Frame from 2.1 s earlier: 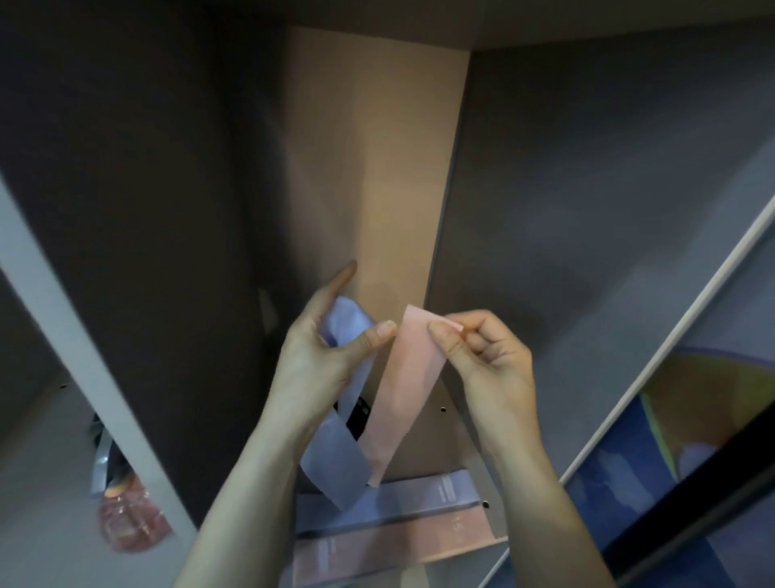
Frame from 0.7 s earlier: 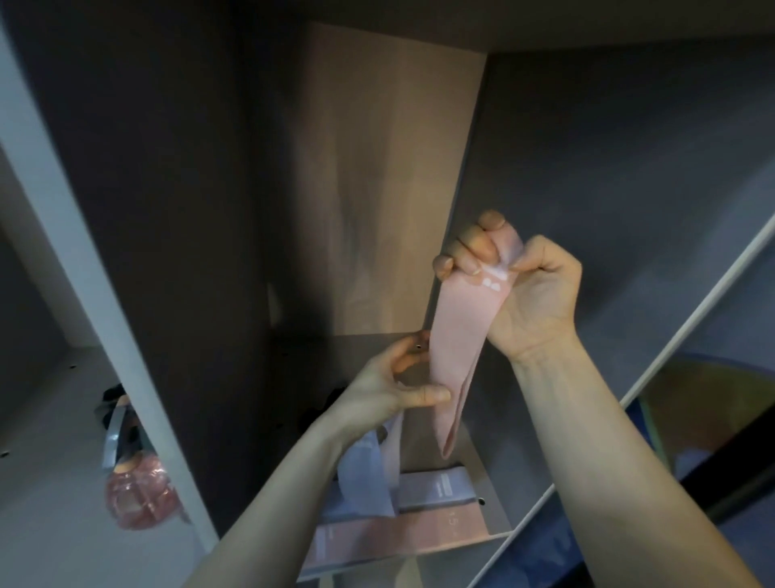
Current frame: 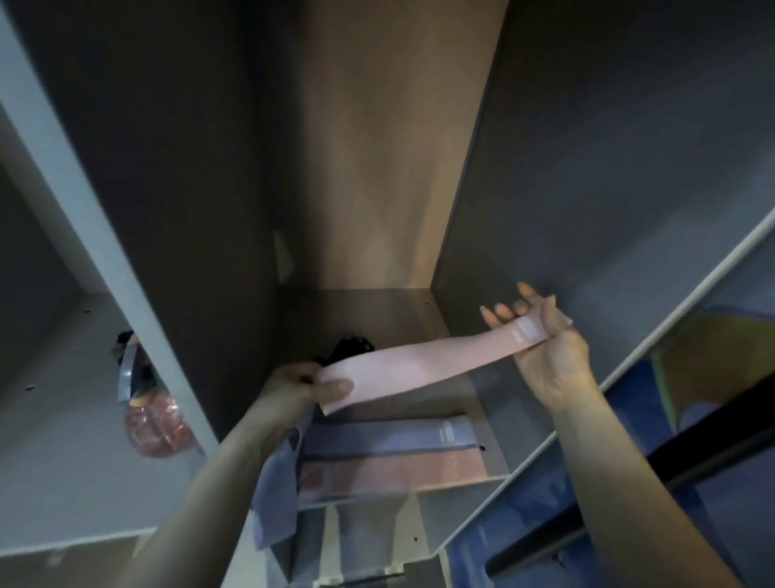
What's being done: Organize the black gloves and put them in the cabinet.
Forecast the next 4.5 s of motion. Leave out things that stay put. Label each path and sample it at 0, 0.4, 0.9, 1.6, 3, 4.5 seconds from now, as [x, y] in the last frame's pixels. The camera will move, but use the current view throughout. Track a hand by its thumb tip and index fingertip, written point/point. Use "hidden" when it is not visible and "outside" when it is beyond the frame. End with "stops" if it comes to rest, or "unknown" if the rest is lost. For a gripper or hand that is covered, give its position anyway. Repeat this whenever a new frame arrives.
pink resistance band: [434, 360] [400, 444] [392, 477] stops
lavender resistance band: [279, 485] [297, 527] [287, 546] [283, 545] [429, 337] [428, 363]
left hand: [349, 388]/[341, 386] [321, 443]/[316, 449] [326, 495]/[312, 497] [320, 461]/[307, 467] [425, 298]/[425, 298] [377, 394]/[357, 391]
right hand: [536, 293]/[516, 285] [478, 427]/[476, 426] [480, 461]/[474, 452] [466, 459]/[482, 446] [484, 283]/[473, 270] [523, 323]/[516, 334]

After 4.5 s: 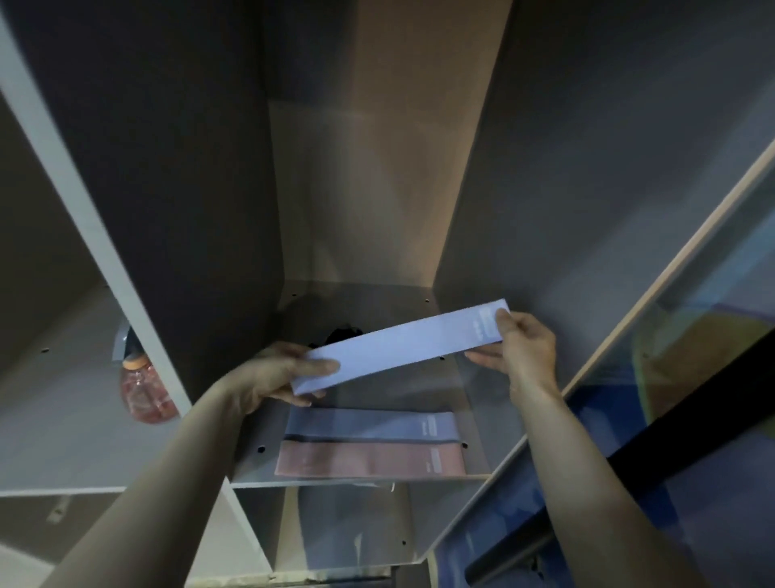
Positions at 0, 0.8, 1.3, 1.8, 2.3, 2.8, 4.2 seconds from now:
lavender resistance band: [402, 346] [366, 409] [369, 420] [371, 422] [347, 424] stops
left hand: [347, 370]/[333, 370] [299, 404]/[297, 408] [300, 410]/[291, 408] [304, 409]/[292, 405] [290, 376]/[279, 361] [276, 365]/[276, 358] [179, 390]/[184, 370]
right hand: [501, 313]/[492, 323] [447, 414]/[447, 415] [447, 416]/[452, 420] [452, 415]/[458, 416] [343, 392]/[337, 363] [319, 389]/[313, 380] [255, 395]/[255, 363]

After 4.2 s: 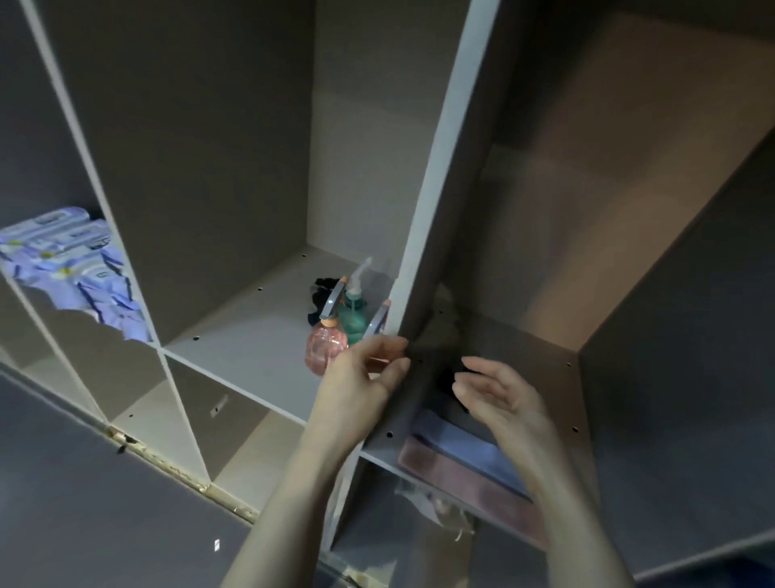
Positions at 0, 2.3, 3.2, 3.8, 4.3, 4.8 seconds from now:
pair of black and gray fingerless gloves: [460, 386] [471, 386] [528, 399] [339, 361] [11, 350] outside
left hand: [404, 358]/[411, 345] [443, 347]/[445, 357] [542, 368]/[533, 339] [237, 359]/[223, 306] outside outside
right hand: [455, 387]/[458, 361] [468, 403]/[462, 405] [583, 407]/[546, 373] [337, 401]/[337, 352] outside outside

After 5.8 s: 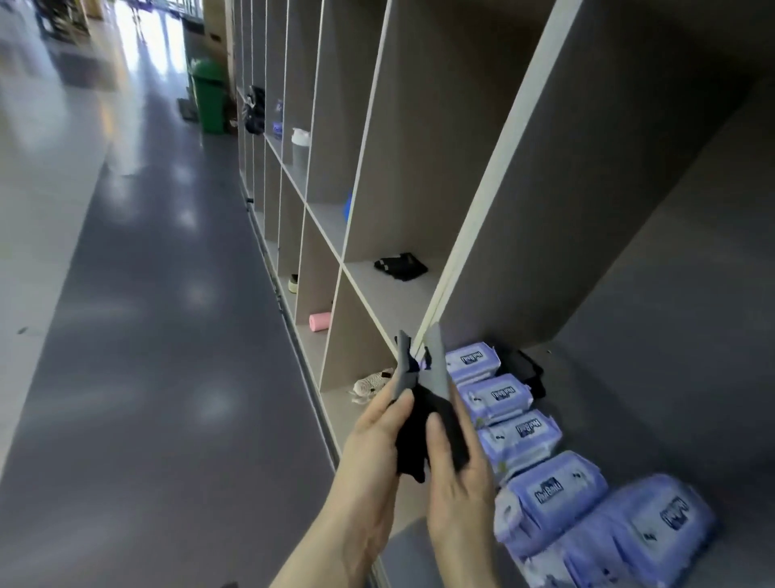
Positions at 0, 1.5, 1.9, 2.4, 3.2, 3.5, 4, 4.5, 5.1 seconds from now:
pair of black and gray fingerless gloves: [424, 406] [383, 154] [392, 165] [385, 174] [386, 162] stops
pair of black fingerless gloves with gray tabs: [401, 265] [401, 265] [401, 265] [401, 265] [398, 274] [395, 277] [423, 213] [437, 192] [451, 169]
left hand: [418, 394]/[437, 365] [401, 302]/[413, 294] [399, 306]/[415, 318] [391, 319]/[414, 322] [387, 281]/[393, 277] [381, 276]/[387, 276] [415, 200]/[436, 200] [442, 157]/[450, 181] [444, 164]/[458, 154]
right hand: [426, 409]/[441, 381] [419, 314]/[446, 311] [387, 347]/[414, 334] [377, 345]/[412, 341] [395, 322]/[414, 330] [397, 321]/[413, 329] [431, 214]/[429, 223] [444, 188]/[452, 189] [445, 149]/[454, 156]

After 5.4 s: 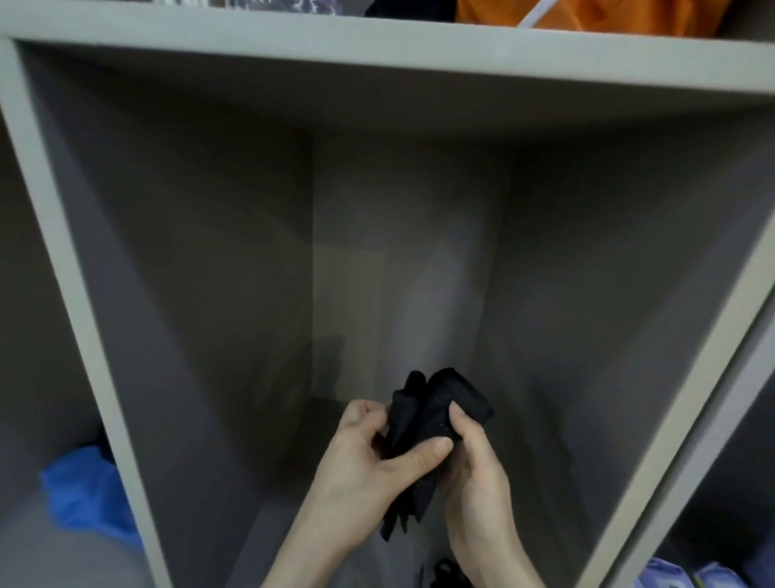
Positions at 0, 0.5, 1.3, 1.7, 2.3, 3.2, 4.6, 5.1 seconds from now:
pair of black fingerless gloves with gray tabs: [426, 436] [422, 446] [445, 439] [452, 467] [379, 534] outside outside outside
left hand: [459, 443]/[439, 425] [334, 393]/[371, 396] [438, 447]/[452, 423] [451, 478]/[475, 447] [371, 497]/[381, 507] outside outside outside/[663, 578]
right hand: [447, 409]/[409, 399] [521, 457]/[491, 415] [441, 463]/[418, 452] [437, 455]/[431, 452] outside/[406, 500] outside outside outside

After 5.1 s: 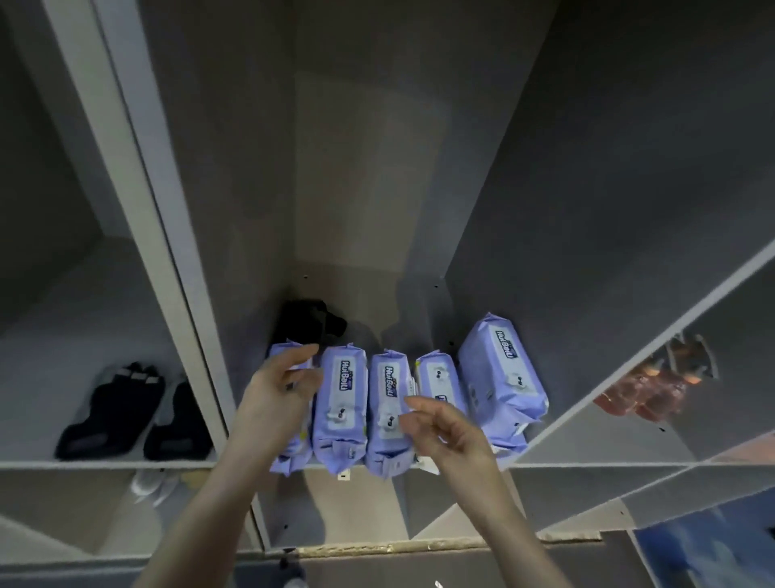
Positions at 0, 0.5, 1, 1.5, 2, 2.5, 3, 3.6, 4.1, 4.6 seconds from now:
pair of black and gray fingerless gloves: [309, 323] [309, 323] [307, 317] [313, 296] [353, 307] [370, 383] [371, 401] [400, 389] [421, 404] [415, 395]
left hand: [315, 369]/[323, 347] [303, 326]/[289, 305] [275, 320]/[276, 320] [298, 322]/[290, 317] [356, 309]/[352, 301] [373, 356]/[369, 345] [353, 344]/[364, 339] [354, 323]/[366, 309] [431, 359]/[432, 348] [362, 341]/[351, 313]
right hand: [408, 424]/[402, 405] [343, 323]/[328, 309] [320, 332]/[320, 327] [330, 301]/[323, 302] [394, 312]/[382, 300] [399, 382]/[423, 343] [420, 381]/[389, 362] [487, 349]/[454, 335] [475, 359]/[431, 341] [439, 369]/[427, 338]

